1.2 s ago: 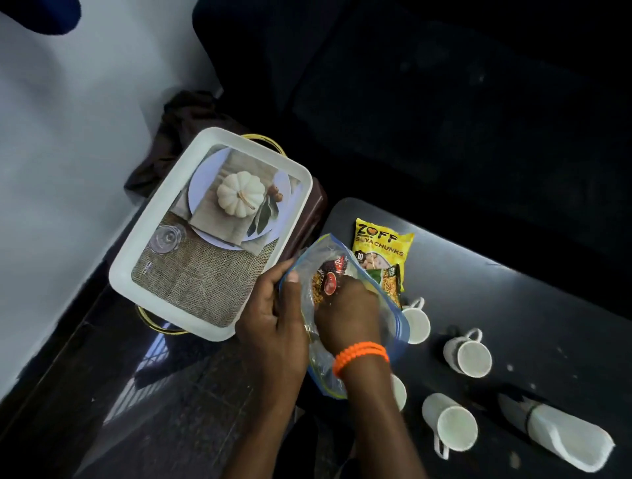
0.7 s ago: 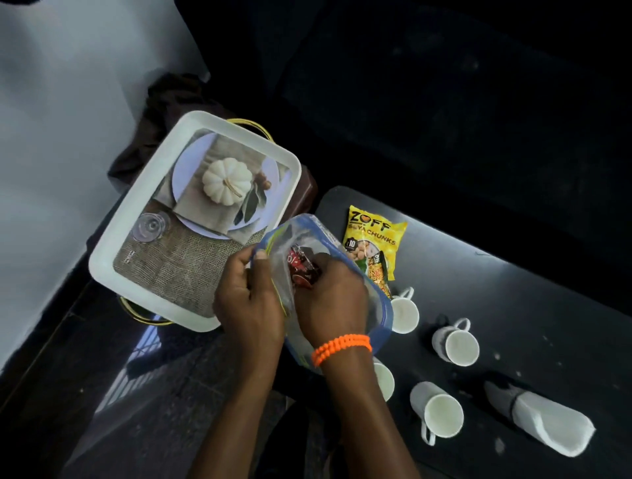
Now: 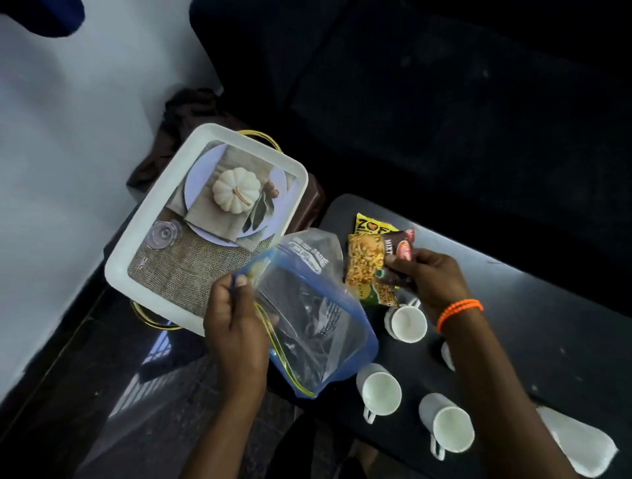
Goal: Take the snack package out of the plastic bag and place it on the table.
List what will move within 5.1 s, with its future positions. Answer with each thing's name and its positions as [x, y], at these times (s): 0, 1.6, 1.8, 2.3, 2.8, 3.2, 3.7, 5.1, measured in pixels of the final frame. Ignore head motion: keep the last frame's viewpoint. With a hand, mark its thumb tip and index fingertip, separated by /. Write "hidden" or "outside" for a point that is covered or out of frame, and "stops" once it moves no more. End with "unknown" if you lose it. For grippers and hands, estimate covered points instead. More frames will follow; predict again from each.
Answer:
clear zip bag with blue top: [308, 311] [376, 268] [404, 286] [571, 372] outside outside outside hidden
brown mixture snack packet: [378, 257] hidden [322, 253] stops
left hand: [239, 278]/[251, 278] [330, 239]/[334, 240] [404, 276]/[405, 248] [540, 343]/[577, 341] outside outside outside outside
right hand: [385, 264]/[390, 260] [363, 285]/[377, 257] [391, 289]/[398, 266] outside outside outside outside outside

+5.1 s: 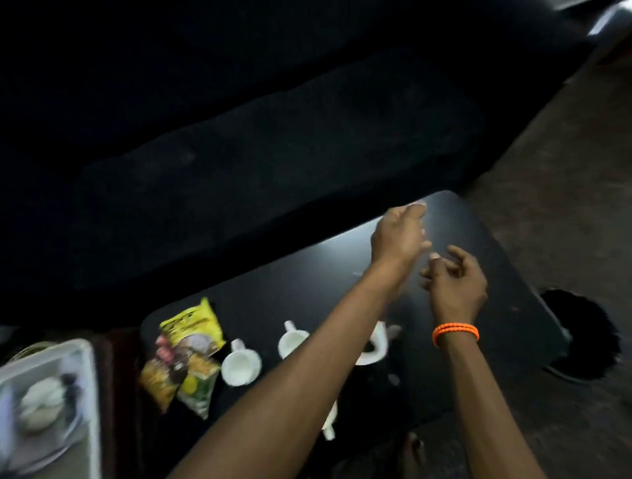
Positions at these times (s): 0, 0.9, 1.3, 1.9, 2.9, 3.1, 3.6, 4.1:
brown mixture snack packet: [164, 373] [174, 367] [177, 348] [264, 297] [260, 301] stops
green snack packet: [199, 383] [199, 383] [199, 383] [199, 383] [201, 379] [213, 384] [184, 367] [313, 271]
left hand: [422, 206]/[427, 222] [146, 372]/[161, 370] [120, 344]/[149, 343] [244, 290]/[243, 282] [197, 376]/[190, 364] [198, 390]/[190, 381] [171, 379]/[170, 373] [309, 280]/[304, 283]
right hand: [437, 258]/[446, 249] [159, 358]/[172, 334] [168, 338]/[172, 321] [273, 292]/[278, 277] [204, 374]/[207, 376] [201, 428]/[217, 413] [168, 387]/[180, 375] [310, 285]/[323, 276]

